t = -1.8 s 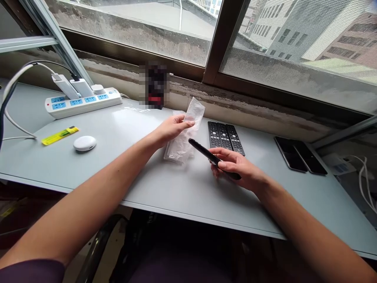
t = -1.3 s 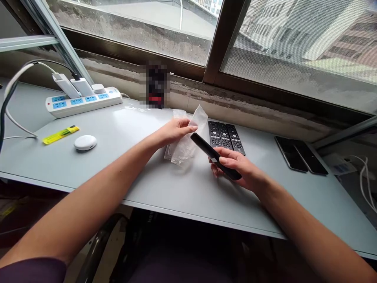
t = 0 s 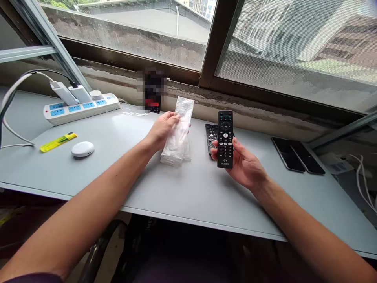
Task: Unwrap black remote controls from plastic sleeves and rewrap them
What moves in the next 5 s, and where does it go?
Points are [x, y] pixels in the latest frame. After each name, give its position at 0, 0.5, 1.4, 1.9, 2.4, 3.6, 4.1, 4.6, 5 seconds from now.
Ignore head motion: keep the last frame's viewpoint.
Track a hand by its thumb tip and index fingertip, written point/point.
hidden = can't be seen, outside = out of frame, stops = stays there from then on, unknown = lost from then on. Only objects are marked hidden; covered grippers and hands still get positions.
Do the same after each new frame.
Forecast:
black remote control: [225, 139] [232, 151] [229, 137] [227, 137] [237, 140] [237, 130] [247, 128] [223, 144] [214, 148]
left hand: [183, 116]/[181, 118] [187, 116]/[189, 120] [183, 115]/[188, 116] [185, 122]/[182, 115] [178, 108]/[183, 112] [182, 113]/[179, 109] [182, 112]/[182, 112] [187, 112]/[184, 111] [182, 108]/[179, 111]
right hand: [231, 137]/[223, 137] [218, 153]/[226, 139] [229, 139]/[224, 139] [234, 135]/[229, 132] [232, 149]/[230, 132] [244, 136]/[235, 129] [238, 139]/[234, 130] [224, 151]/[223, 140] [221, 155]/[218, 144]

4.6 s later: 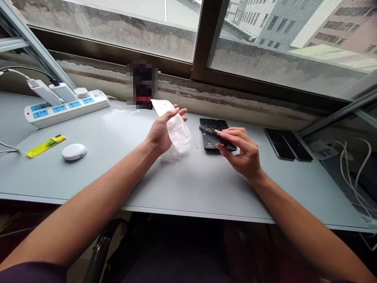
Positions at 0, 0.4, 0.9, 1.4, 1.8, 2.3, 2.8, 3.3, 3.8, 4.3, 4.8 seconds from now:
black remote control: [217, 138] [209, 143] [205, 147] [206, 147] [210, 144] [216, 136] [218, 134] [215, 138] [210, 141] [208, 140] [205, 138]
clear plastic sleeve: [174, 126] [170, 124] [169, 127] [171, 127] [171, 126] [172, 114] [173, 114] [181, 122] [182, 127] [182, 127] [180, 125]
left hand: [180, 107]/[177, 106] [174, 104]/[171, 107] [170, 103]/[167, 109] [170, 104]/[168, 110] [170, 106]/[166, 111] [187, 109]/[182, 105] [195, 118]/[195, 120] [208, 134]/[209, 133] [208, 139]/[208, 141] [209, 137]/[211, 133] [210, 135]/[209, 138]
right hand: [219, 146]/[217, 135] [215, 149]/[212, 139] [212, 154]/[210, 145] [212, 153]/[210, 145] [215, 150]/[216, 142] [222, 141]/[220, 133] [224, 140]/[222, 133] [220, 143]/[220, 136] [218, 146]/[216, 139] [215, 149]/[213, 138] [215, 148]/[213, 138]

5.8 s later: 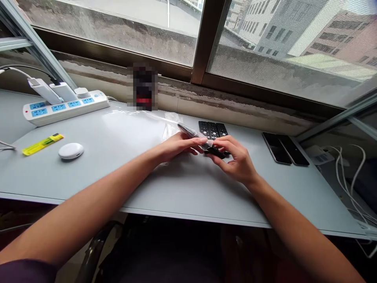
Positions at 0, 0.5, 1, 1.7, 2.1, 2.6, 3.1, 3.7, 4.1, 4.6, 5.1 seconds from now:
left hand: [209, 140]/[207, 146] [209, 140]/[207, 145] [208, 138]/[206, 143] [208, 138]/[206, 144] [210, 138]/[206, 146] [210, 139]/[205, 150] [211, 140]/[206, 151] [211, 137]/[208, 148] [211, 137]/[207, 148] [210, 138]/[206, 150] [212, 141]/[204, 154]

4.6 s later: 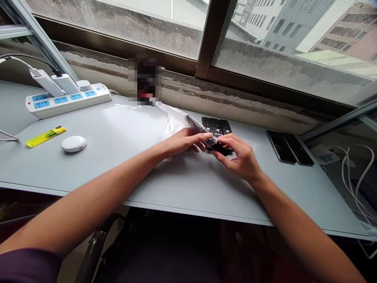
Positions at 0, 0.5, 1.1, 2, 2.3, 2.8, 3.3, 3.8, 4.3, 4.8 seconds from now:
left hand: [214, 134]/[209, 146] [216, 137]/[207, 151] [215, 137]/[207, 152] [215, 137]/[206, 152] [214, 137]/[207, 151] [214, 133]/[209, 144] [213, 128]/[207, 138] [213, 129]/[207, 139] [211, 145]/[200, 150] [213, 144]/[202, 149]

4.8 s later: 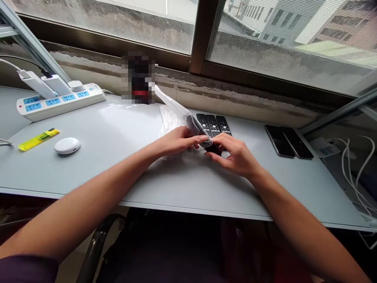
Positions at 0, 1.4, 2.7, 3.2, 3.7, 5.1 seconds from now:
black remote control: [203, 135] [201, 127] [189, 118] [189, 121] [191, 120] [191, 116]
clear plastic sleeve: [184, 114] [182, 112] [194, 123] [193, 125] [196, 123] [193, 117]
left hand: [209, 141]/[199, 147] [201, 113]/[203, 120] [206, 121]/[206, 127] [203, 116]/[206, 121] [198, 113]/[196, 113] [207, 122]/[199, 116]
right hand: [207, 154]/[208, 147] [213, 146]/[213, 135] [217, 147]/[211, 144] [213, 147]/[211, 135] [223, 141]/[217, 135] [211, 147]/[211, 136]

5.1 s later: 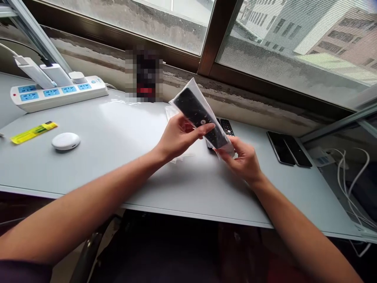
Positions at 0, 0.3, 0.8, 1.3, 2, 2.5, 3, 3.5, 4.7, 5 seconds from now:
black remote control: [200, 118] [202, 116] [206, 122] [213, 119] [213, 138] [206, 151] [201, 147] [197, 149] stops
clear plastic sleeve: [202, 119] [205, 119] [209, 124] [216, 121] [217, 140] [210, 156] [207, 156] [196, 159] stops
black remote control: [227, 128] [227, 128] [227, 128] [227, 128] [227, 128] [227, 128] [227, 128] hidden [233, 134] [239, 135]
left hand: [219, 126]/[209, 119] [214, 114]/[205, 122] [215, 119]/[209, 129] [218, 126]/[212, 136] [218, 128]/[214, 134] [215, 125]/[211, 131] [203, 126]/[202, 129] [204, 146]/[205, 135] [197, 117]/[201, 117] [192, 119]/[188, 119]
right hand: [217, 151]/[217, 139] [224, 147]/[221, 148] [227, 148]/[221, 157] [233, 141]/[223, 150] [221, 146]/[224, 159] [212, 162]/[229, 173] [216, 153]/[218, 161] [219, 152]/[215, 157] [225, 131]/[230, 122] [231, 133]/[236, 127]

